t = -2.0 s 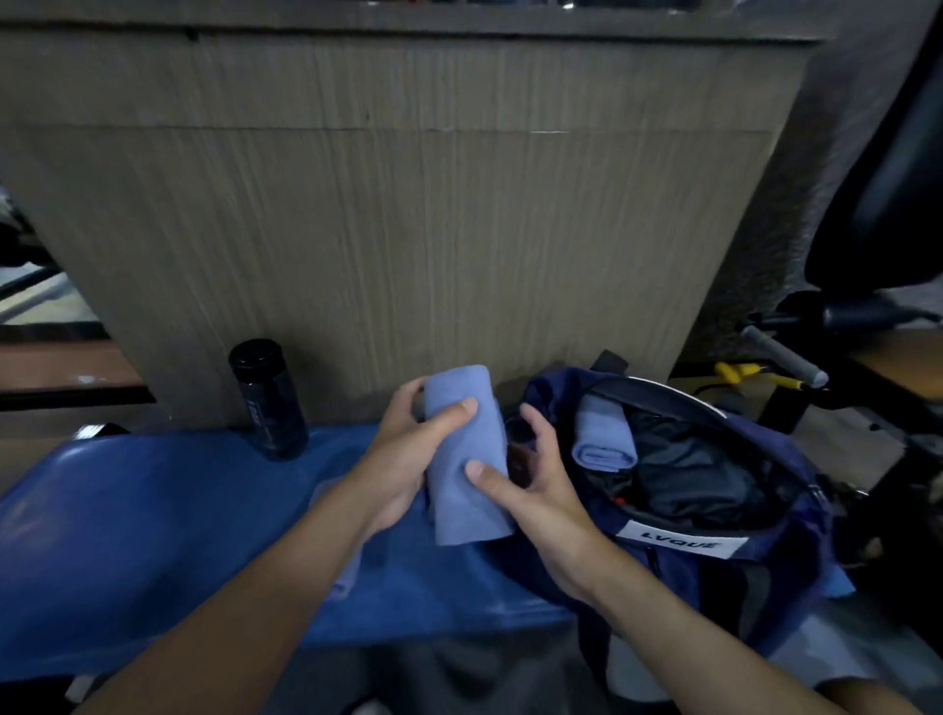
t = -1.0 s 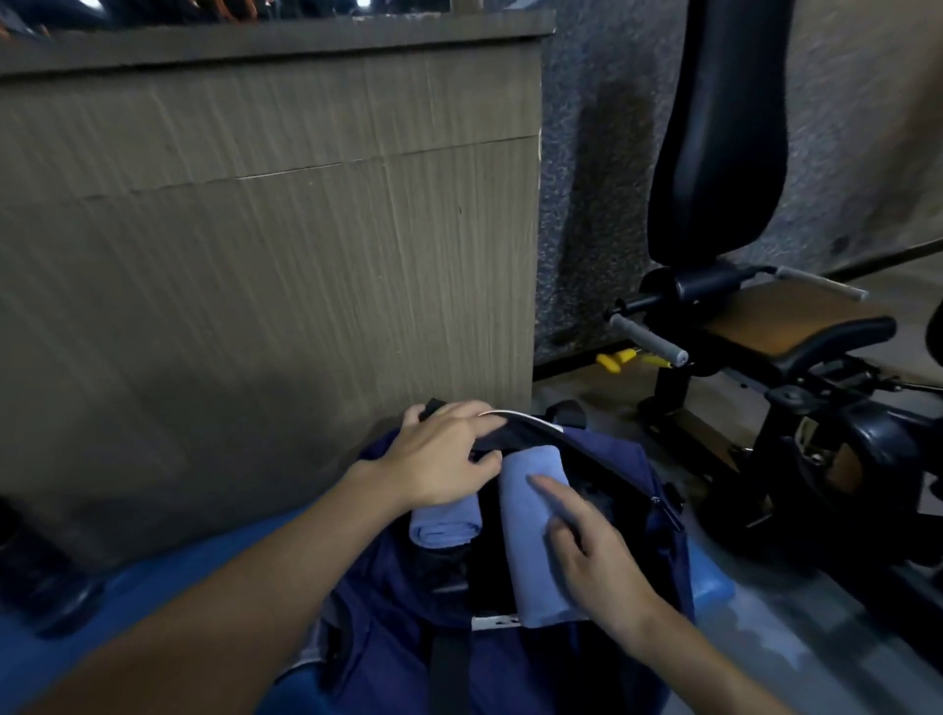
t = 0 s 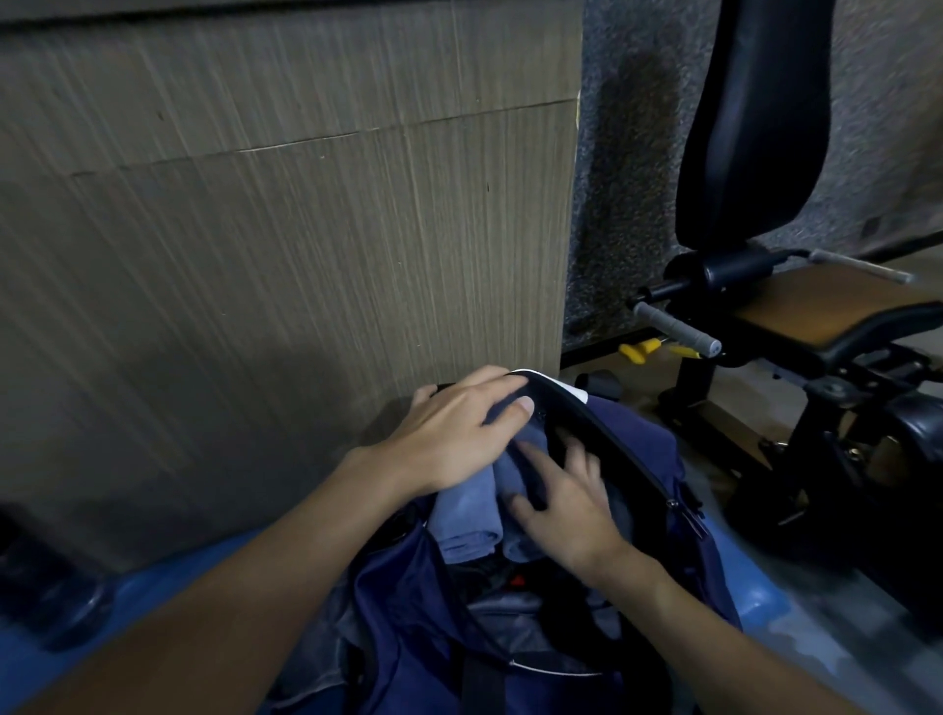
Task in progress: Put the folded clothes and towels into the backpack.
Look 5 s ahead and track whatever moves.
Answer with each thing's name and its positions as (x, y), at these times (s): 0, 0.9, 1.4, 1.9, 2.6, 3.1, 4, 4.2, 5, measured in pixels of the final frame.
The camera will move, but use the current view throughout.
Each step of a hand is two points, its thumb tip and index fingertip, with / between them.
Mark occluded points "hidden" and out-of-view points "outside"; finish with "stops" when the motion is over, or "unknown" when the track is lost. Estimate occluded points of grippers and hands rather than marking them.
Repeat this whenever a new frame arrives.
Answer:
rolled light blue towel: (519, 494) (511, 505) (507, 469) (525, 509) stops
rolled light blue towel: outside outside outside outside outside (227, 654) (635, 555) (626, 550) (581, 492)
left hand: (529, 395)/(532, 374) (536, 440)/(531, 398) (450, 500)/(467, 467) (126, 703)/(123, 641) outside/(120, 709) (270, 565)/(274, 524) (585, 471)/(589, 463) (587, 455)/(585, 402) (587, 432)/(582, 378)
right hand: (506, 486)/(520, 432) (485, 505)/(513, 444) (480, 500)/(485, 501) (175, 708)/(193, 679) outside (263, 611)/(294, 521) (620, 539)/(628, 501) (608, 540)/(622, 493) (580, 468)/(593, 438)

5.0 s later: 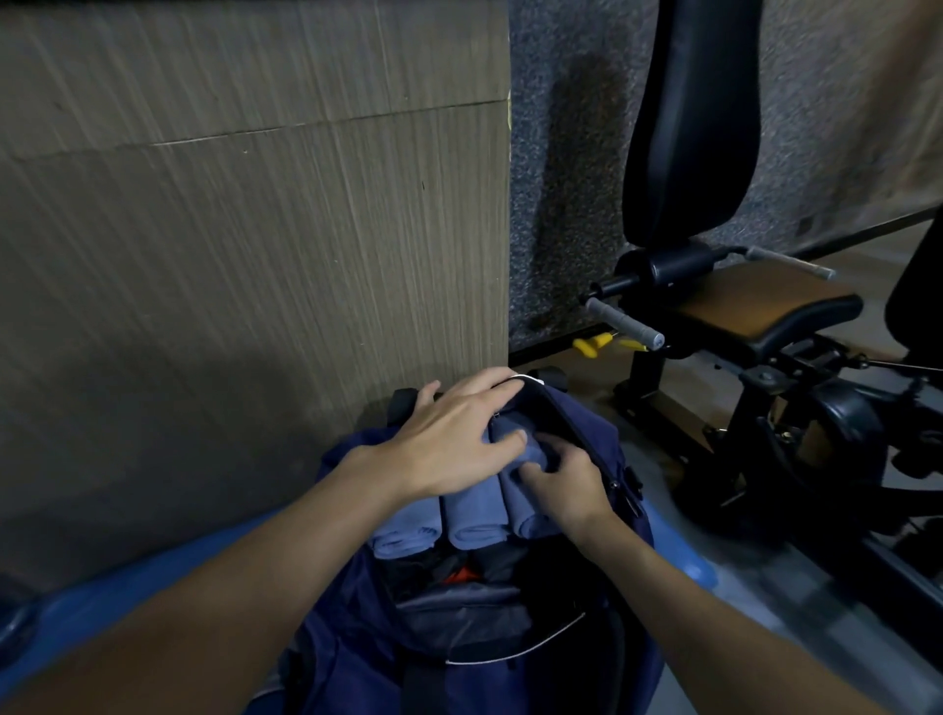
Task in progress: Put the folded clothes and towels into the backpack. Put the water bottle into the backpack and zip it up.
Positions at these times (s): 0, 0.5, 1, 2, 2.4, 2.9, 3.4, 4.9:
rolled light blue towel: (523, 484) (517, 485) (517, 485) (543, 473) stops
black water bottle: (12, 622) (12, 622) (12, 622) (12, 622) (12, 622) (12, 622) outside (281, 557)
left hand: (521, 426)/(519, 373) (517, 415)/(514, 366) (516, 432)/(517, 377) (369, 494)/(388, 471) (50, 626)/(65, 592) outside outside (223, 564)/(205, 560)
right hand: (521, 461)/(536, 431) (507, 463)/(524, 439) (488, 480)/(510, 434) (444, 525)/(444, 527) (138, 615)/(136, 618) (39, 712)/(84, 639) outside/(88, 649) (329, 553)/(331, 499)

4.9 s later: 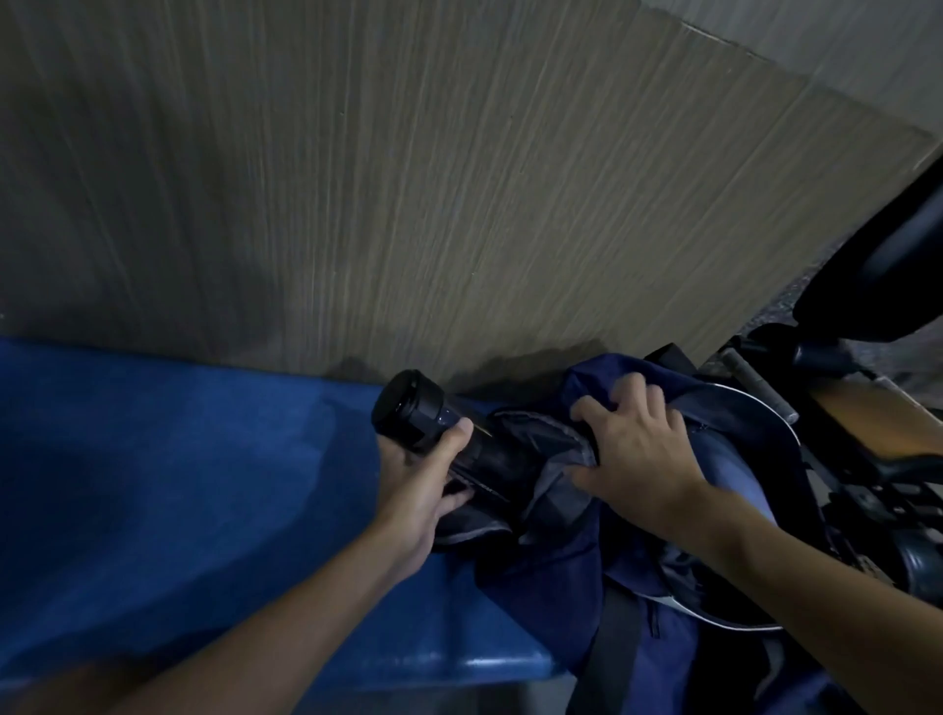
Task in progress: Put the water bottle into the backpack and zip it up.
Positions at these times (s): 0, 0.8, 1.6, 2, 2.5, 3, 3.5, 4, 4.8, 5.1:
black water bottle: (457, 439) (461, 453) (473, 462) (482, 477) (489, 485) (504, 501) (444, 484) (417, 498) (442, 515) (441, 513)
navy duffel bag: (663, 553) (655, 554) (669, 549) (669, 555) (677, 560) (702, 559) (641, 557) (612, 565) (602, 557) (605, 561)
left hand: (468, 425)/(430, 411) (468, 460)/(423, 404) (466, 480)/(423, 416) (438, 466)/(429, 452) (443, 494)/(451, 475) (466, 520)/(490, 490) (393, 496)/(423, 473) (380, 505)/(385, 505) (404, 525)/(426, 510) (400, 515)/(415, 496)
right hand: (562, 463)/(577, 417) (556, 446)/(558, 411) (584, 415)/(581, 390) (566, 422)/(560, 392) (559, 424)/(552, 395) (560, 443)/(546, 413) (484, 410)/(478, 387) (510, 504)/(520, 420) (474, 506)/(485, 406) (490, 492)/(493, 424)

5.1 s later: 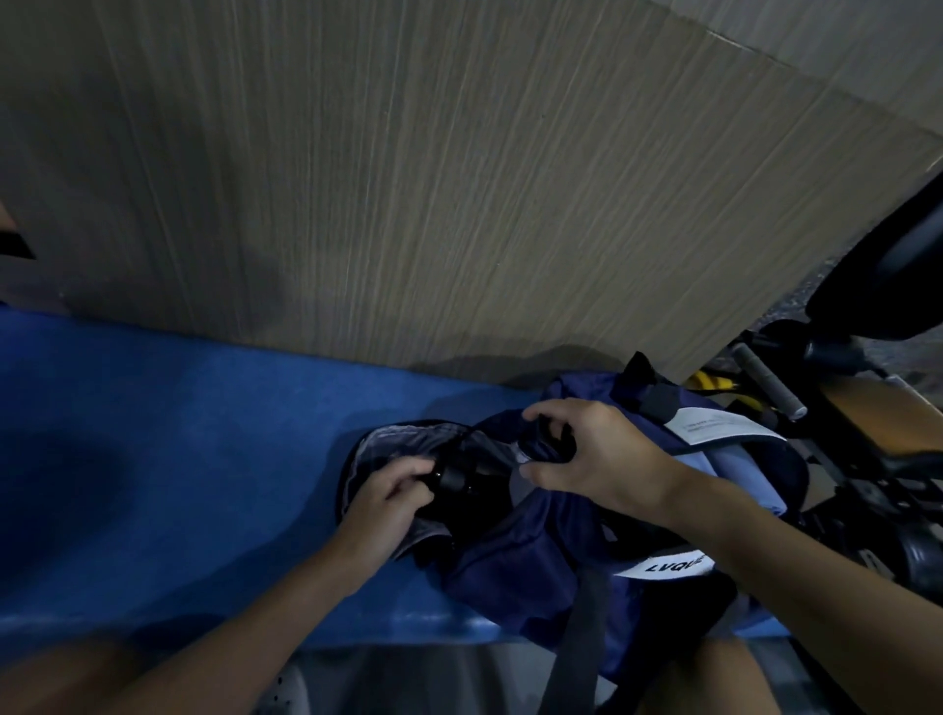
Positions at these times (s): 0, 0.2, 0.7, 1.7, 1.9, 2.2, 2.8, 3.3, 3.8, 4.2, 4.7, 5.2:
black water bottle: (466, 486) (471, 490) (477, 500) (485, 501) (487, 502) (486, 500) hidden hidden hidden hidden hidden hidden
navy duffel bag: (619, 531) (620, 532) (618, 529) (622, 531) (623, 535) (623, 537) (648, 555) (663, 557) (717, 556) (697, 549) (663, 541) (667, 534)
left hand: (430, 485)/(443, 469) (431, 499)/(454, 471) (450, 525)/(475, 480) (454, 490)/(474, 490) (466, 509)/(483, 490) (470, 522)/(481, 484) (585, 466)/(573, 408) (572, 438)/(572, 429) (642, 392)/(628, 406) (627, 429)/(617, 429) (608, 422)/(603, 409) (512, 414)/(516, 434)
right hand: (516, 464)/(518, 404) (514, 461)/(517, 409) (523, 457)/(528, 441) (531, 488)/(528, 424) (530, 482)/(528, 429) (526, 480)/(522, 427) (643, 479)/(631, 448) (724, 571)/(699, 548) (806, 485)/(804, 484) (709, 492)/(711, 468) (612, 439)/(604, 415) (681, 412)/(663, 406)

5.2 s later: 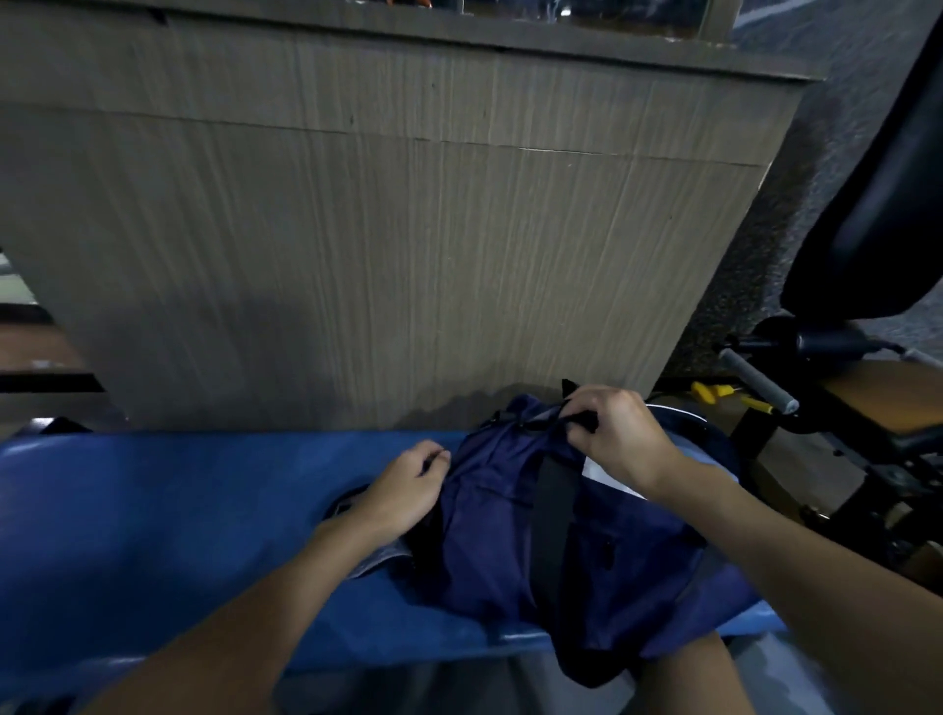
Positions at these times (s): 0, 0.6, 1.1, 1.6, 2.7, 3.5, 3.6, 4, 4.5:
navy duffel bag: (582, 531) (574, 540) (572, 535) (571, 533) (538, 512) (505, 526) (505, 527) (506, 523) (504, 515)
left hand: (446, 450)/(454, 466) (443, 473)/(445, 468) (474, 507)/(469, 481) (498, 555)/(457, 451) (457, 389)/(467, 376) (596, 449)/(606, 443) (629, 474)/(632, 472) (674, 507)/(670, 500) (695, 487)/(690, 480)
right hand: (576, 425)/(562, 423) (580, 434)/(569, 428) (572, 414)/(561, 410) (558, 423)/(546, 420) (511, 381)/(502, 377) (656, 511)/(663, 493) (666, 522)/(671, 503) (704, 532)/(708, 535) (693, 484)/(708, 503)

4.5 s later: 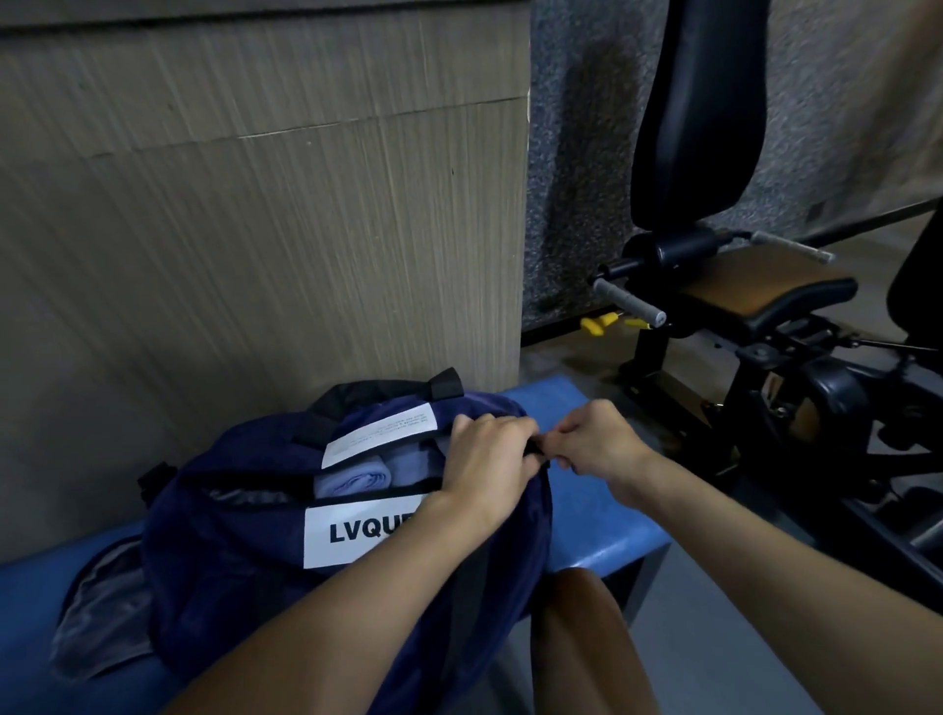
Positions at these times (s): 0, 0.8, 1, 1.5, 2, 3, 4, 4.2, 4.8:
navy duffel bag: (351, 545) (357, 550) (357, 551) (365, 551) (366, 547) (362, 471) (378, 506) stops
left hand: (541, 445)/(537, 439) (474, 430)/(466, 448) (460, 423)/(445, 447) (366, 411)/(362, 432) (265, 408)/(259, 434) (202, 400)/(205, 424) (223, 656)/(189, 694) (208, 652)/(182, 683) (195, 624)/(205, 641)
right hand: (540, 442)/(555, 458) (534, 449)/(527, 437) (495, 434)/(491, 426) (417, 431)/(415, 402) (364, 431)/(365, 401) (397, 321)/(381, 333) (245, 645)/(239, 623) (253, 640)/(244, 616) (236, 642)/(242, 605)

